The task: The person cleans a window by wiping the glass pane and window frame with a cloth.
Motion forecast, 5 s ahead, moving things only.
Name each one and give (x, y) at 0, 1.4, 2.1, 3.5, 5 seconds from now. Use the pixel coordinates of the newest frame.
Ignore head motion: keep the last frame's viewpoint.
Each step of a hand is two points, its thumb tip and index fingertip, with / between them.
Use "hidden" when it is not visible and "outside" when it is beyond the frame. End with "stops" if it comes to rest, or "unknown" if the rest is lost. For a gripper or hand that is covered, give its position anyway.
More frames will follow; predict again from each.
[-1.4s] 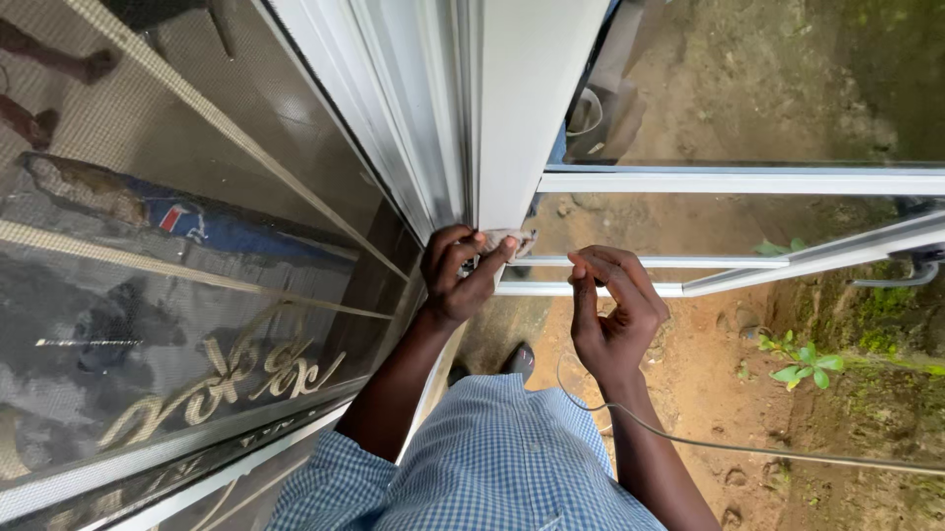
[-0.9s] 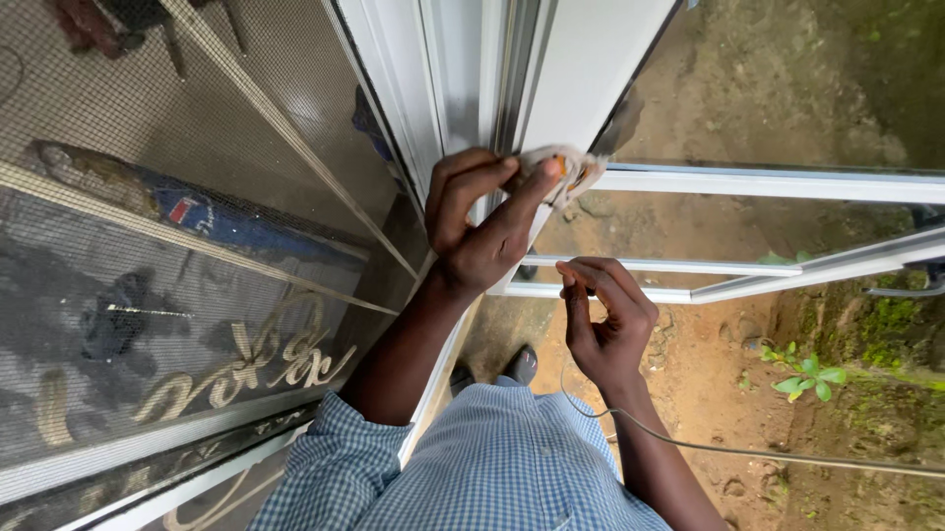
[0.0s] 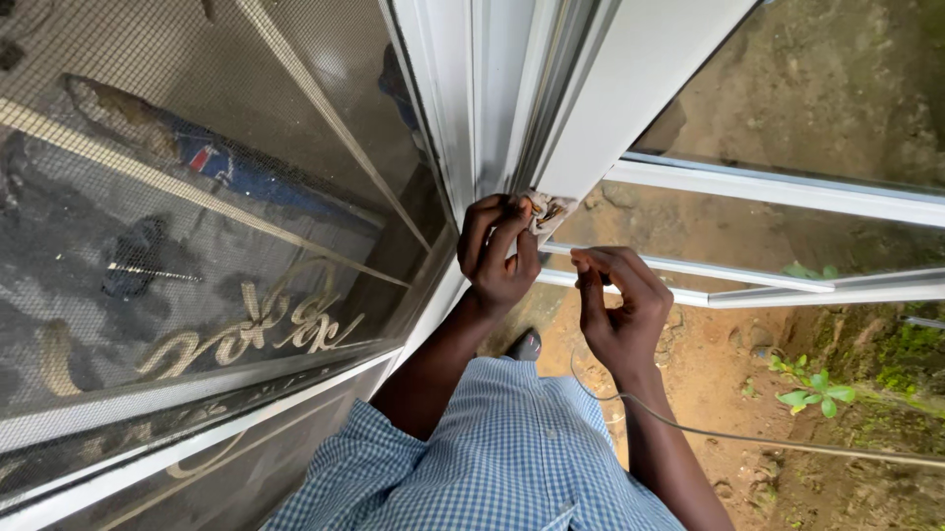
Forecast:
crumpled whitish cloth with orange and black markings: (546, 212) (539, 213) (574, 180) (593, 103) (881, 108)
left hand: (524, 211)/(528, 201) (519, 220)/(515, 202) (548, 188)/(563, 175) (554, 129)/(569, 112) (813, 117)/(882, 84)
right hand: (583, 263)/(576, 251) (580, 260)/(575, 253) (602, 264)/(598, 256) (618, 277)/(611, 263) (821, 210)/(818, 204)

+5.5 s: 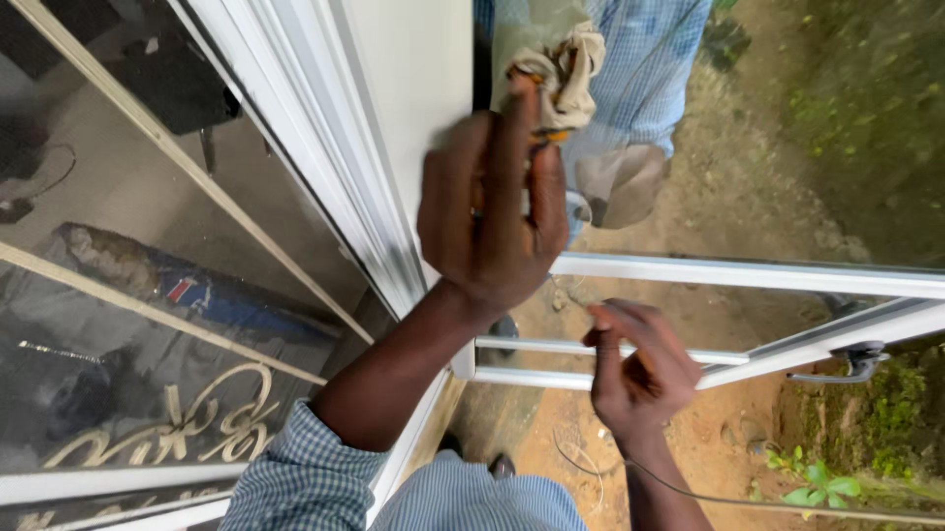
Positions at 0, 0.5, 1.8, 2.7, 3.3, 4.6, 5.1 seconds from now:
crumpled whitish cloth with orange and black markings: (555, 89) (686, 31) outside outside outside (796, 156) (607, 157)
left hand: (532, 147)/(518, 109) (621, 98)/(656, 40) outside outside (666, 42)/outside (763, 191)/(754, 175) (608, 184)/(590, 165)
right hand: (605, 313)/(598, 306) (771, 251)/(761, 240) outside outside outside (907, 296)/(900, 291) (877, 305)/(873, 298)

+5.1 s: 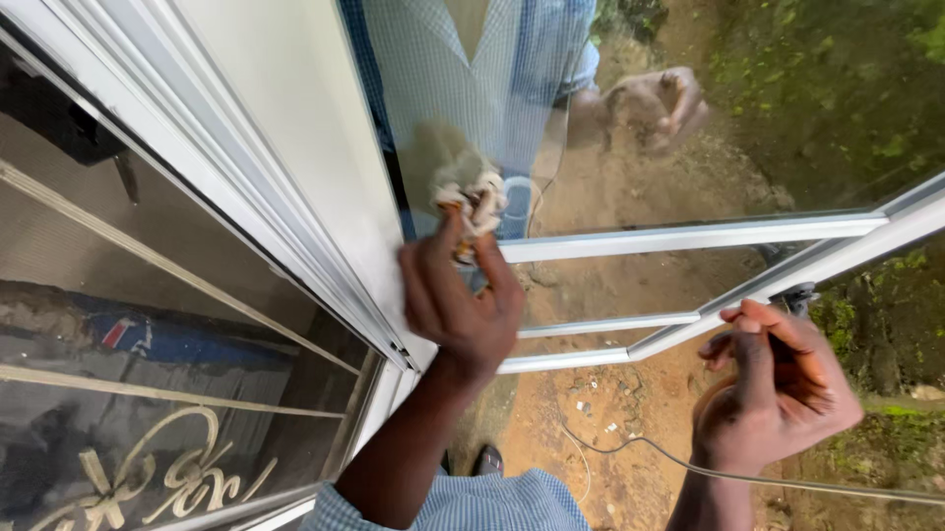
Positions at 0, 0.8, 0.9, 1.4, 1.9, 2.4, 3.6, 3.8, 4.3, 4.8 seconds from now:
crumpled whitish cloth with orange and black markings: (472, 204) (469, 76) (594, 74) outside (879, 62) outside (917, 131) (912, 116) (890, 57) (572, 67)
left hand: (479, 229)/(456, 214) (488, 120)/(430, 71) (587, 132)/(569, 85) (592, 6)/outside (840, 83)/(886, 37) outside (882, 142)/(915, 125) (856, 148)/(879, 137) (832, 97)/(876, 52) (597, 107)/(575, 59)
right hand: (757, 315)/(751, 309) (752, 304)/(752, 292) (732, 291)/(734, 277) (773, 263)/(774, 247) (825, 206)/(829, 190) (872, 230)/(879, 213) (904, 252)/(915, 238) (909, 265)/(920, 251) (821, 267)/(827, 253) (830, 288)/(836, 275)

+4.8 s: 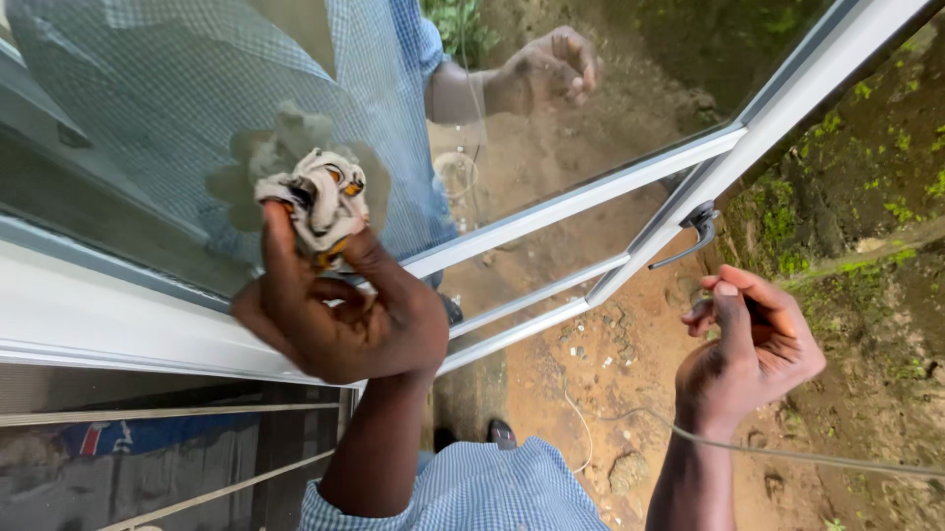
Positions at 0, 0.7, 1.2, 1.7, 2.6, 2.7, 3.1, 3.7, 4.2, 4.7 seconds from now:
crumpled whitish cloth with orange and black markings: (319, 204) (575, 233) (425, 211) (316, 219) (401, 128) (484, 100) (498, 85) outside outside outside
left hand: (378, 223)/(313, 200) (547, 246)/(540, 229) (359, 336)/(349, 331) (288, 304)/(276, 292) (228, 283)/(214, 266) (225, 279)/(216, 261) (236, 233)/(220, 213) (220, 133)/(202, 97) (55, 42)/(4, 10) outside
right hand: (726, 283)/(727, 269) (625, 273)/(650, 221) (416, 240)/(463, 229) (321, 244)/(314, 230) (382, 177)/(382, 137) (469, 141)/(472, 99) (447, 137)/(469, 106) outside outside outside

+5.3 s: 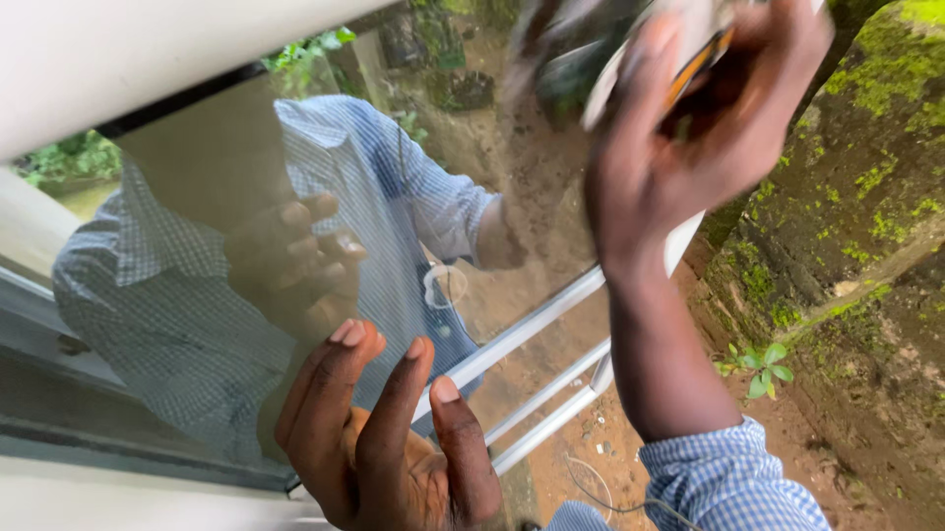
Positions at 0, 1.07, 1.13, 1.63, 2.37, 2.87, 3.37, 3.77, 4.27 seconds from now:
crumpled whitish cloth with orange and black markings: (672, 52) (624, 59) (644, 55) (640, 38) (665, 104) (649, 187) (642, 202) (637, 211) (636, 268)
left hand: (429, 378)/(414, 348) (492, 367)/(503, 328) (490, 368)/(503, 329) (514, 380)/(539, 334) (580, 373)/(603, 320) (579, 402)/(597, 353) (525, 444)/(547, 397) (598, 431)/(613, 383) (613, 453)/(626, 405)
right hand: (651, 31)/(701, 2) (624, 57)/(661, 5) (645, 57)/(683, 6) outside (692, 85)/(704, 66) (652, 207)/(709, 173) (656, 126)/(675, 166) (664, 195)/(674, 182) (642, 243)/(649, 251)

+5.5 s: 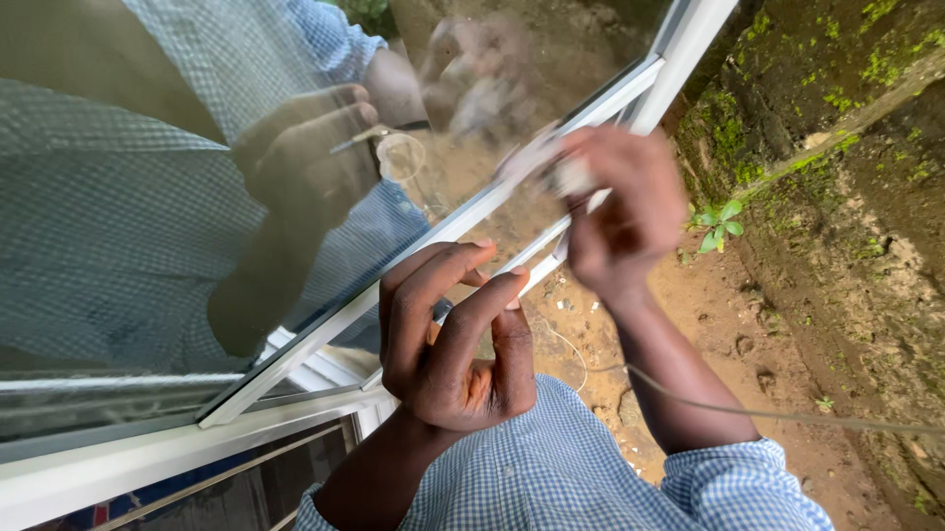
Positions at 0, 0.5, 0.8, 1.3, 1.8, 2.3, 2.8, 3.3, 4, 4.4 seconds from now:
crumpled whitish cloth with orange and black markings: (549, 165) (459, 187) (341, 327) (340, 216) outside (343, 68) (269, 171) (374, 209) (564, 339) (569, 343)
left hand: (497, 298)/(515, 271) (409, 348)/(408, 327) (318, 395)/(306, 378) (230, 383)/(203, 369) (171, 359)/(146, 338) (146, 286)/(119, 268) (196, 282)/(173, 260) (366, 274)/(324, 199) (538, 338)/(562, 338) (589, 366)/(591, 341)
right hand: (576, 169)/(572, 154) (469, 211)/(481, 179) (383, 314)/(342, 305) (368, 252)/(343, 214) (383, 48)/outside (360, 109)/(351, 82) (296, 217)/(266, 169) (386, 240)/(394, 181) (586, 327)/(571, 290) (593, 343)/(593, 331)

